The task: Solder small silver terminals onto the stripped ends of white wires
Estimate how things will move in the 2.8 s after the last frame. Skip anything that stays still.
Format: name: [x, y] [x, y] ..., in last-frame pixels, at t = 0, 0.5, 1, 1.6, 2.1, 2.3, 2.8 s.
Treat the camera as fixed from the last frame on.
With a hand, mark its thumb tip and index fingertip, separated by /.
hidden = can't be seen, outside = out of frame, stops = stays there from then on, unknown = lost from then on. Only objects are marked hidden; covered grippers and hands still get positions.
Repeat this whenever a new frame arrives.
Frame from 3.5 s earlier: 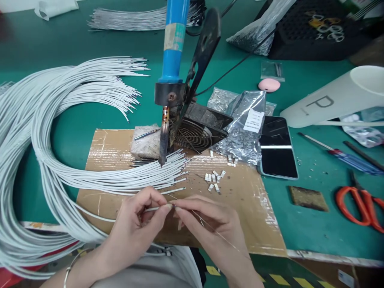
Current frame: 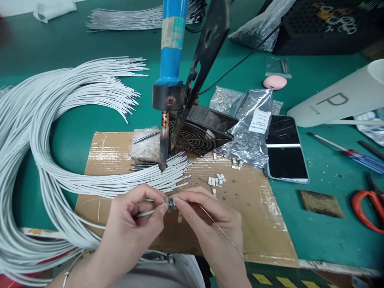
white wire: [96, 226] [97, 225] [97, 225] [95, 221] [96, 216] stops
thin solder wire: [216, 224] [215, 224] [214, 226] [210, 228] [202, 220] [201, 219] [200, 218]
small silver terminal: [171, 203] [171, 204] [172, 203] [169, 189] [166, 183] [166, 182] [165, 180]
left hand: [164, 203]/[162, 212] [165, 205]/[163, 215] [166, 206]/[163, 214] [166, 195]/[159, 199] [162, 188]/[159, 193] [163, 187]/[160, 192] [161, 184]/[157, 188]
right hand: [175, 200]/[173, 203] [175, 201]/[171, 206] [182, 197]/[172, 196] [193, 197]/[193, 210] [180, 192]/[182, 204] [179, 191]/[181, 203] [177, 188]/[180, 200]

